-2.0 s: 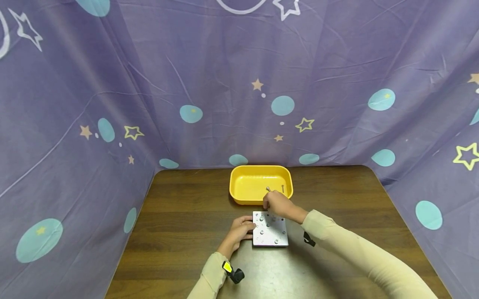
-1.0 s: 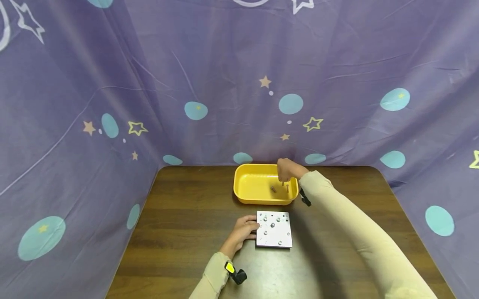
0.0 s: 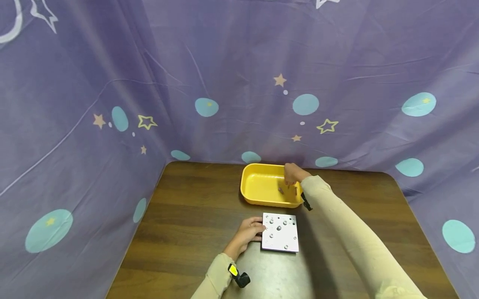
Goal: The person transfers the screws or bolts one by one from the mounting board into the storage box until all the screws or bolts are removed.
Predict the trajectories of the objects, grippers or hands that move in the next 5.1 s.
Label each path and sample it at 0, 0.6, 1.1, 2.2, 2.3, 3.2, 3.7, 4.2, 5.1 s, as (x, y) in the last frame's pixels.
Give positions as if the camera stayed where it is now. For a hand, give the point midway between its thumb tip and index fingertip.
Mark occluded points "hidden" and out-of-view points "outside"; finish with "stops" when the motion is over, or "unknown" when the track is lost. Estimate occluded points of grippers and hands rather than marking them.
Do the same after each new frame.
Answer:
small metal screw: (289, 187) hidden hidden (297, 193) stops
right hand: (281, 183) (284, 187) (281, 185) (261, 211) (261, 214) stops

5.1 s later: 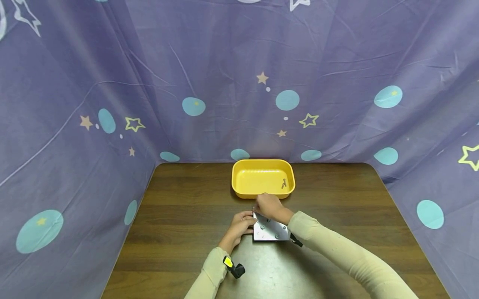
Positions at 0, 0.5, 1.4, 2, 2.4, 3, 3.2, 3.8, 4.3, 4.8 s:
small metal screw: (257, 210) (257, 211) (256, 211) (257, 211) (257, 210) (265, 190) (270, 186) (274, 178) (274, 179) hidden
right hand: (252, 210) (252, 212) (252, 212) (251, 212) (250, 209) (256, 188) (261, 182) (265, 174) (267, 175) (269, 178)

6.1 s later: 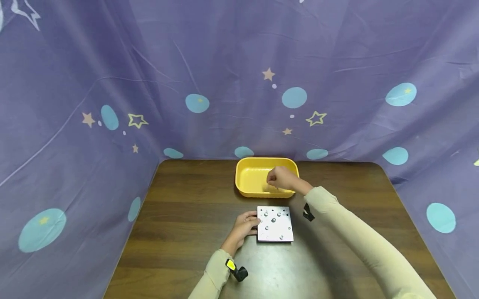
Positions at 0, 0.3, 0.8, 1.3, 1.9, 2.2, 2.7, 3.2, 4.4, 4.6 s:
right hand: (263, 183) (259, 202) (257, 221) (257, 221) (256, 223) (257, 221) (256, 223) (256, 218) (255, 219) (254, 211)

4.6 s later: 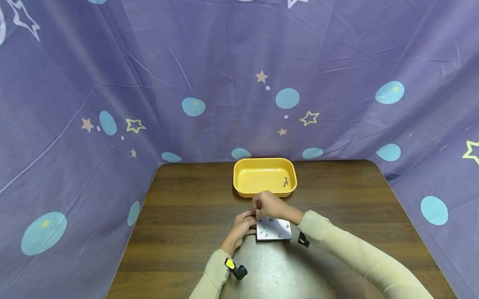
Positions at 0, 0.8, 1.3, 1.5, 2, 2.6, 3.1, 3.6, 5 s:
small metal screw: (259, 213) (272, 175) (276, 179) stops
right hand: (252, 211) (265, 171) (270, 177) (271, 179) (272, 173) (274, 195) (282, 226) stops

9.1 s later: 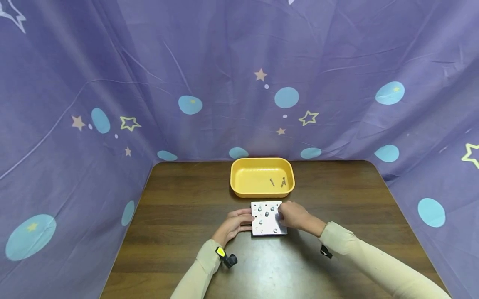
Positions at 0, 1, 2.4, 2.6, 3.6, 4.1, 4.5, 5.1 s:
small metal screw: (282, 219) (274, 207) (271, 180) (269, 180) hidden hidden hidden hidden
right hand: (278, 221) (269, 205) (262, 175) (263, 177) (262, 186) (263, 187) (259, 177) (261, 176)

